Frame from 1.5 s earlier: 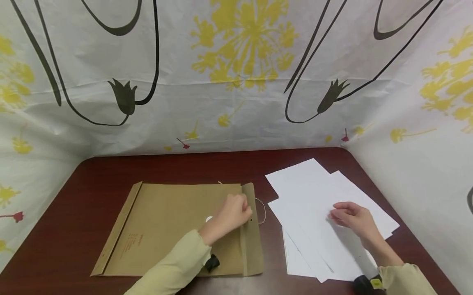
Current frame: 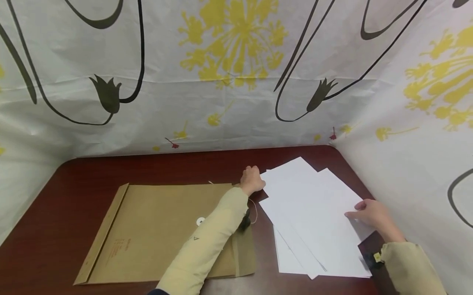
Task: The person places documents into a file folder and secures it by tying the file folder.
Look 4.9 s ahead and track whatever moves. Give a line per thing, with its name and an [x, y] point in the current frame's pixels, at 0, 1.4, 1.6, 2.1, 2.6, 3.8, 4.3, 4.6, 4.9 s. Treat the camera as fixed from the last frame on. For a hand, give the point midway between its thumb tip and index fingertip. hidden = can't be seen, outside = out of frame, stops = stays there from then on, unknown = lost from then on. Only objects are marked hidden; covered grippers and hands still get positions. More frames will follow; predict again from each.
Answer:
white printed document: [313, 211] [312, 208] [305, 207] [290, 192] [272, 196] [241, 201] [237, 192] [234, 167] [233, 168]
left hand: [264, 180] [256, 171] [250, 170] [230, 165] [215, 163] [184, 154] [189, 118] [199, 102] [204, 102]
right hand: [357, 212] [360, 205] [354, 205] [337, 191] [324, 190] [293, 195] [258, 202] [260, 179] [266, 178]

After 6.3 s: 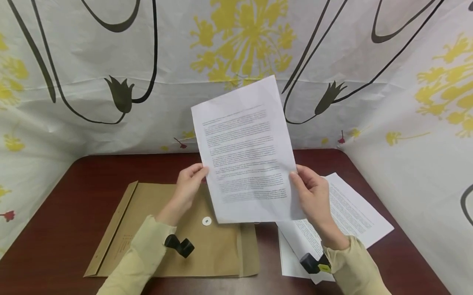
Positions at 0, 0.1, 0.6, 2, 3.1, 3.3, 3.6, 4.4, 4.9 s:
white printed document: [245, 154] [247, 157] [244, 178] [237, 194] [248, 200] [251, 195] [251, 196] [246, 204] [246, 210]
left hand: [214, 168] [213, 170] [209, 177] [206, 184] [201, 193] [203, 201] [205, 203] [198, 192] [199, 196]
right hand: [293, 172] [294, 172] [288, 185] [275, 214] [304, 194] [308, 194] [307, 200] [298, 229] [306, 228]

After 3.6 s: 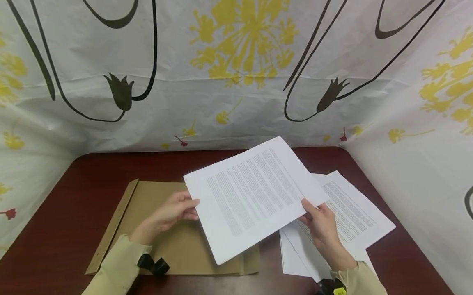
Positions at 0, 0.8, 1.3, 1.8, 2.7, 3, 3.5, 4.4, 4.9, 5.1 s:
white printed document: [252, 194] [247, 202] [247, 208] [278, 200] [308, 210] [304, 214] [297, 218] [277, 212] [258, 220] [255, 220]
left hand: [206, 201] [199, 190] [200, 194] [218, 209] [240, 245] [237, 245] [235, 244] stops
right hand: [308, 198] [300, 228] [308, 226] [336, 221] [367, 230] [364, 232] [357, 233] [335, 224] [314, 239] [310, 240]

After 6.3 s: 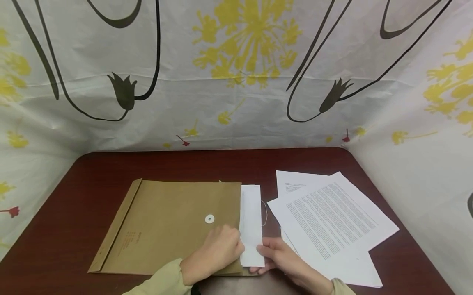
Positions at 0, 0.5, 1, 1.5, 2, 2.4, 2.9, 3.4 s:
left hand: [237, 245] [237, 246] [239, 247] [238, 246] [239, 245] [244, 244] [270, 203] [278, 205]
right hand: [257, 250] [249, 250] [239, 250] [237, 249] [243, 237] [300, 214] [362, 212] [383, 213]

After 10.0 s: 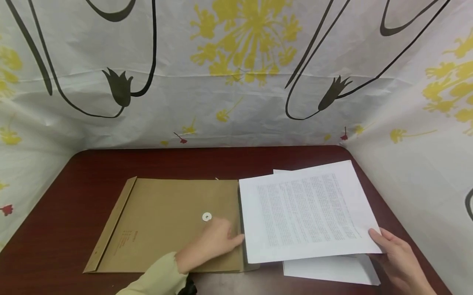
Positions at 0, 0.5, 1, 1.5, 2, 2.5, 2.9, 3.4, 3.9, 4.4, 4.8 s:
white printed document: [305, 211] [300, 215] [299, 217] [293, 210] [276, 211] [257, 217] [254, 220] [250, 222] [248, 223] [241, 220] hidden
right hand: [369, 226] [369, 227] [364, 229] [356, 223] [333, 223] [307, 234] [290, 241] [263, 248] [254, 249] [240, 248] [239, 251]

